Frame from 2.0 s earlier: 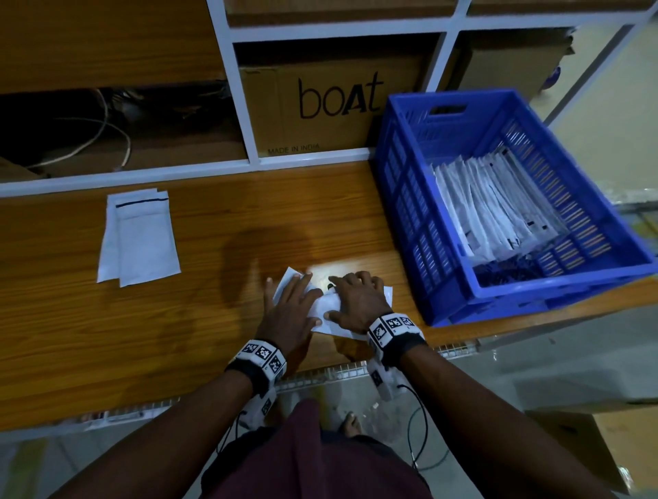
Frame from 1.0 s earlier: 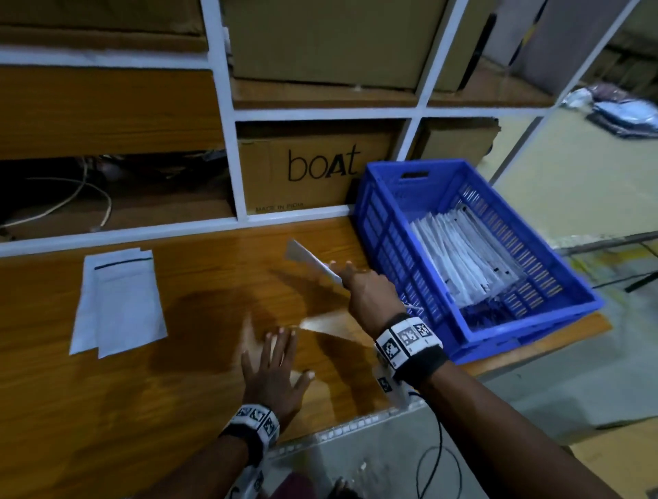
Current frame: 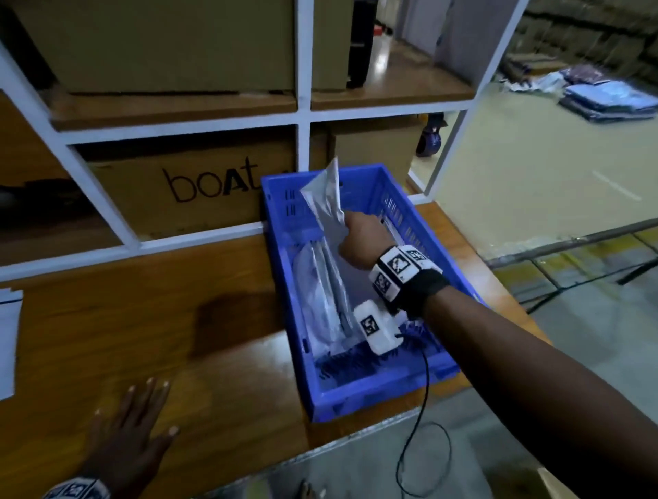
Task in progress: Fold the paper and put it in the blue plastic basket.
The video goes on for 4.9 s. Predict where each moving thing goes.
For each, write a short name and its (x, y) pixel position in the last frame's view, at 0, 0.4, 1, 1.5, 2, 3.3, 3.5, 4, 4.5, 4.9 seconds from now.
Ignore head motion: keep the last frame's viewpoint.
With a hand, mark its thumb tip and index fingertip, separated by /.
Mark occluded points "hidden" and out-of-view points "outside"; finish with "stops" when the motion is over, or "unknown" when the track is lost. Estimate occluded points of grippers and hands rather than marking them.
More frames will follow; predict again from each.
white paper envelope: (331, 221) (307, 267) (308, 292) (308, 293) (308, 296) hidden hidden hidden hidden hidden
white paper envelope: (7, 346) (7, 346) (7, 346) (7, 346) (7, 346) (7, 346) (7, 346) (13, 347) (30, 340) (69, 330)
left hand: (180, 423)/(166, 383) (176, 422)/(163, 384) (177, 422)/(164, 387) (177, 422)/(164, 386) (176, 422)/(161, 386) (115, 422)/(139, 383) (53, 392)/(71, 368) outside outside outside
right hand: (343, 240)/(338, 227) (308, 274)/(317, 268) (307, 321)/(297, 289) (302, 330)/(296, 288) (303, 339)/(290, 285) (112, 385)/(129, 348) (60, 404)/(81, 361) outside outside outside

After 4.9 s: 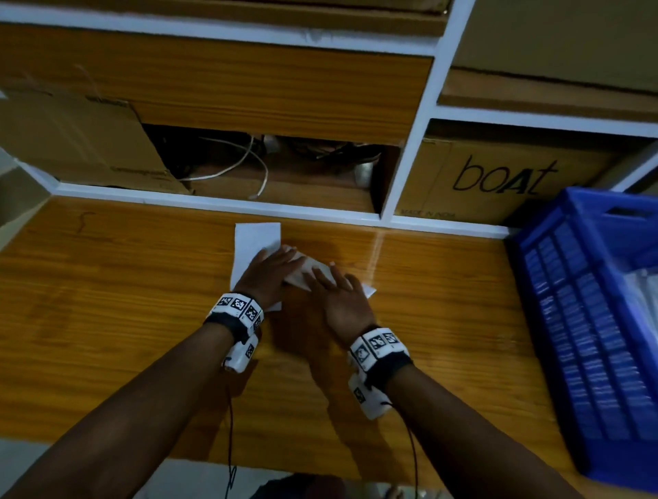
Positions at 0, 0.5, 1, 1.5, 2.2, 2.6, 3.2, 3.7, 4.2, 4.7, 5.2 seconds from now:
white paper envelope: (322, 277) (408, 356) (413, 385) (411, 386) (411, 387) (411, 386) (412, 392) (430, 360) (432, 384) (425, 384) (425, 384)
left hand: (285, 280)/(303, 252) (393, 377)/(419, 339) (421, 414)/(422, 369) (417, 400)/(419, 365) (415, 401)/(414, 364) (409, 396)/(401, 358) (410, 391)/(411, 365) (421, 383)/(435, 378) (440, 410)/(434, 375) (436, 405)/(432, 367) (433, 409)/(430, 369)
right hand: (317, 301)/(307, 269) (448, 403)/(439, 362) (431, 409)/(432, 374) (431, 405)/(432, 371) (425, 408)/(427, 374) (425, 411)/(427, 375) (454, 407)/(445, 379) (469, 393)/(462, 358) (458, 425)/(452, 388) (446, 409)/(448, 376) (454, 400)/(461, 368)

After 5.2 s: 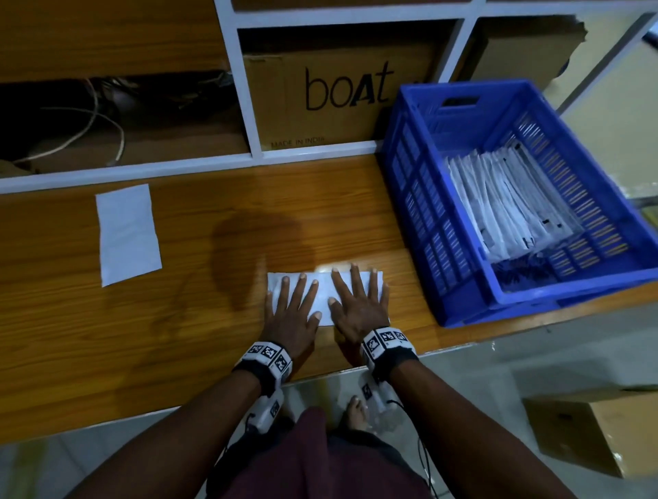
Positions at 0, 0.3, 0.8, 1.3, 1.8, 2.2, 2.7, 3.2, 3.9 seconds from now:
white paper envelope: (325, 298) (324, 299) (326, 299) (327, 298) (329, 294) (345, 288) (374, 240) (508, 140) (448, 186)
left hand: (316, 312)/(313, 280) (313, 303)/(307, 272) (311, 302)/(307, 274) (314, 311)/(312, 281) (310, 303)/(306, 274) (315, 295)/(298, 266) (319, 323)/(300, 279) (325, 309)/(298, 274) (333, 304)/(298, 274)
right hand: (332, 298)/(337, 271) (333, 301)/(339, 274) (322, 309)/(320, 282) (319, 310)/(320, 281) (317, 309)/(303, 277) (329, 302)/(306, 268) (352, 243)/(338, 208) (504, 148)/(487, 94) (443, 172)/(448, 174)

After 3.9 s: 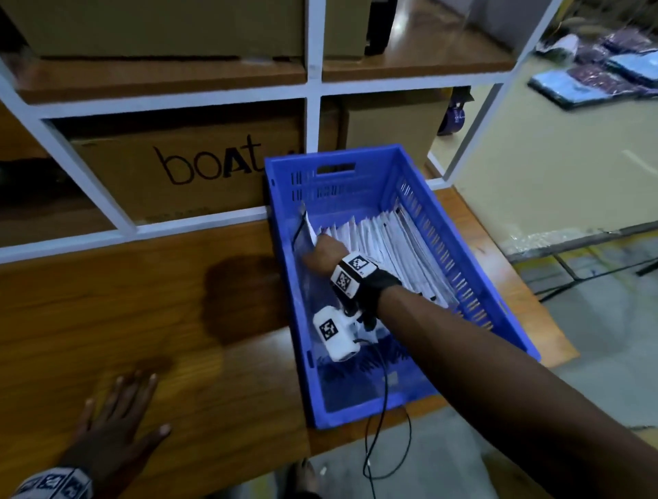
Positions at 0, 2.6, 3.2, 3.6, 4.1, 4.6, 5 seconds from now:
white paper envelope: outside outside outside outside (21, 326) (57, 315) (165, 353)
left hand: (169, 420)/(151, 373) (168, 422)/(149, 375) (55, 396)/(30, 352) outside outside outside (82, 408)/(98, 359)
right hand: (304, 249)/(317, 247) (253, 267)/(284, 242) (38, 402)/(69, 354) outside outside outside (112, 390)/(105, 358)

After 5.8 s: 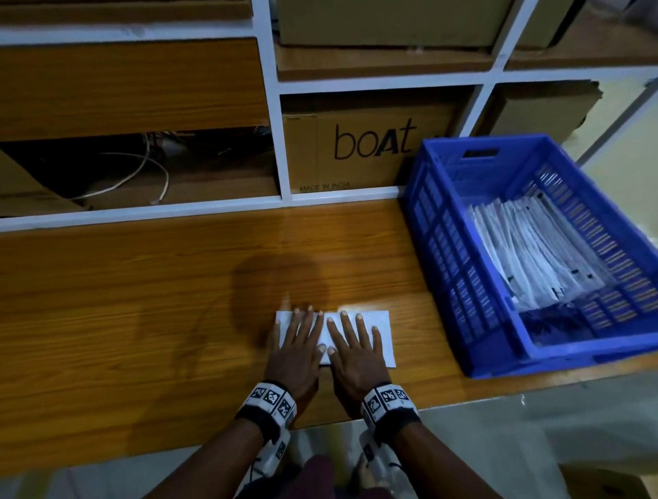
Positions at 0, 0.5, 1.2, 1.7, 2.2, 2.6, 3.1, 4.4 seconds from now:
white paper envelope: (334, 337) (333, 342) (331, 338) (332, 338) (332, 335) (336, 330) (350, 333) (348, 340)
left hand: (320, 344)/(318, 314) (320, 345)/(320, 315) (324, 349)/(320, 318) (324, 351)/(321, 319) (306, 355)/(319, 307) (312, 333)/(321, 315) (328, 364)/(334, 332) (344, 349)/(340, 318)
right hand: (332, 347)/(331, 319) (332, 347)/(333, 316) (340, 346)/(342, 317) (333, 348)/(333, 319) (348, 336)/(338, 304) (355, 319)/(347, 305) (354, 369)/(349, 335) (357, 344)/(356, 315)

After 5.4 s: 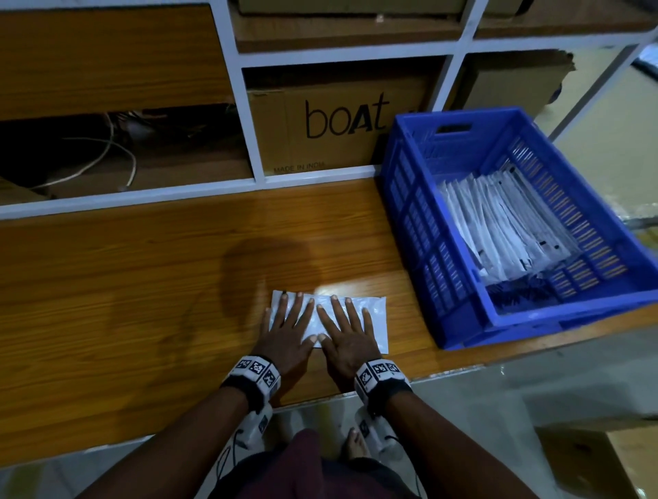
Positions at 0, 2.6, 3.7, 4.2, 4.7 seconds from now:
white paper envelope: (328, 322) hidden (442, 222) stops

